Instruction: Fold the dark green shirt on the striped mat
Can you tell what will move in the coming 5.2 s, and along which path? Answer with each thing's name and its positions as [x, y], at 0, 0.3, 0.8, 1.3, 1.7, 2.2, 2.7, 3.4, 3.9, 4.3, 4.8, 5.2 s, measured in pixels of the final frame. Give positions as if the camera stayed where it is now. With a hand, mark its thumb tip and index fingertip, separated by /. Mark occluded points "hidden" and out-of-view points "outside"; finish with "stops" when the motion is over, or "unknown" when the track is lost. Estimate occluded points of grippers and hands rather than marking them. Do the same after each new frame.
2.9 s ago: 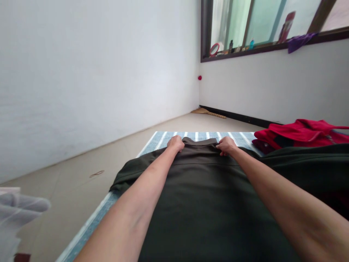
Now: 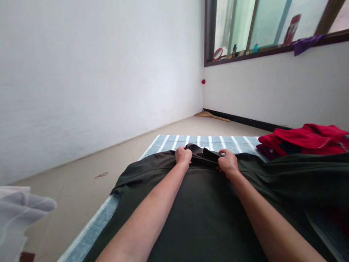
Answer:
dark green shirt: [203, 207] [202, 207] [197, 210] [195, 211] [194, 214] [194, 215] [195, 216] [195, 215] [198, 213] stops
left hand: [191, 151]/[189, 148] [184, 156]/[183, 153] [186, 152]/[186, 155] [189, 155]/[189, 156] [182, 153]/[187, 153] [186, 159]/[185, 162] [187, 160]/[188, 159] [184, 156]/[185, 151] [185, 150]/[190, 147] [196, 173]/[191, 176] [192, 163]/[191, 167] [191, 157]/[189, 161]
right hand: [221, 160]/[218, 152] [214, 163]/[205, 149] [201, 151]/[199, 139] [199, 142]/[200, 142] [194, 142]/[197, 145] [194, 144]/[197, 144] [194, 144]/[196, 143] [196, 156]/[192, 157] [205, 165]/[204, 159] [212, 167]/[209, 162] [219, 169]/[219, 167] [216, 166]/[217, 164]

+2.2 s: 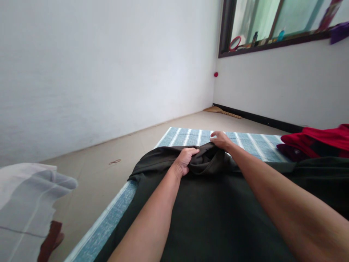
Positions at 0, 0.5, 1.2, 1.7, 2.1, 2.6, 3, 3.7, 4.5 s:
dark green shirt: [207, 207] [208, 208] [209, 207] [212, 206] [216, 209] stops
left hand: [201, 151]/[200, 154] [202, 152]/[203, 151] [200, 148]/[200, 144] [199, 142]/[204, 139] [212, 166]/[207, 168] [209, 155]/[207, 160] [208, 149]/[205, 153] [213, 155]/[210, 155] [219, 167]/[221, 167]
right hand: [208, 137]/[210, 138] [208, 137]/[210, 136] [210, 150]/[205, 150] [221, 158]/[220, 152] [228, 161]/[225, 157] [236, 164]/[235, 162] [234, 160]/[233, 159] [239, 148]/[235, 148] [234, 144]/[235, 148]

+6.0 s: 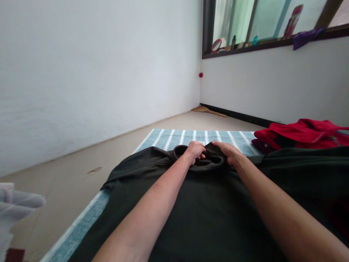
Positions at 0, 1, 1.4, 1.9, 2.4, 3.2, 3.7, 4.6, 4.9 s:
left hand: [205, 150]/[207, 150] [202, 154]/[209, 153] [205, 151]/[206, 152] [207, 150]/[206, 150] [198, 145]/[200, 146] [184, 136]/[186, 135] [186, 146]/[180, 139] [178, 145]/[174, 146] [177, 141]/[176, 141]
right hand: [211, 144]/[210, 149] [215, 152]/[210, 152] [209, 143]/[211, 152] [213, 155]/[216, 156] [218, 147]/[217, 151] [216, 143]/[219, 147] [214, 149]/[216, 141] [216, 146]/[221, 148] [217, 143]/[221, 144]

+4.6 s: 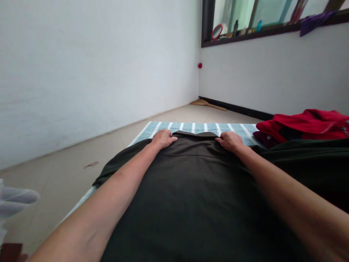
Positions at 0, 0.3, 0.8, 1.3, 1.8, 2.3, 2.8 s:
left hand: [175, 138]/[171, 139] [173, 134]/[173, 134] [180, 145]/[178, 143] [185, 153]/[179, 144] [173, 156]/[167, 147] [172, 165]/[167, 154] [170, 188]/[165, 172]
right hand: [215, 139]/[220, 141] [216, 136]/[220, 137] [218, 137]/[225, 137] [219, 148]/[223, 146] [222, 157]/[228, 147] [228, 175]/[234, 159] [251, 204]/[257, 182]

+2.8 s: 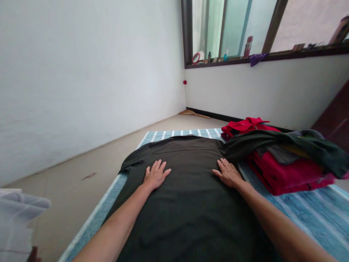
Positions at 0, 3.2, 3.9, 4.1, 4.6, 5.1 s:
left hand: [169, 170]/[165, 164] [150, 190]/[143, 181] [181, 212]/[177, 192] [183, 212]/[177, 193] [206, 221]/[198, 196] unknown
right hand: [213, 172]/[219, 163] outside/[237, 246] outside/[235, 242] outside/[235, 242] outside/[236, 241] outside/[237, 240]

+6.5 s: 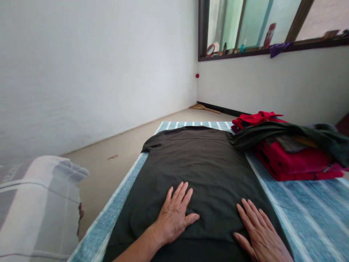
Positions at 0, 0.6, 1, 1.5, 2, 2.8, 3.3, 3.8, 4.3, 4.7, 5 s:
left hand: [198, 215]/[194, 191] [172, 203]/[164, 185] [176, 205]/[171, 184] [178, 207]/[172, 187] [191, 188]/[185, 172] [202, 172]/[193, 160] [207, 171]/[197, 159] [208, 169]/[198, 158] [220, 162]/[209, 152] [219, 162]/[208, 152] [222, 160]/[211, 150]
right hand: [234, 234]/[236, 207] [235, 235]/[237, 208] [229, 233]/[231, 206] [201, 258]/[201, 218] [202, 228]/[205, 196] [203, 214]/[206, 189] [202, 214]/[206, 189] [202, 213]/[207, 189] [201, 212]/[206, 187] [202, 210]/[205, 188] [204, 203]/[205, 188]

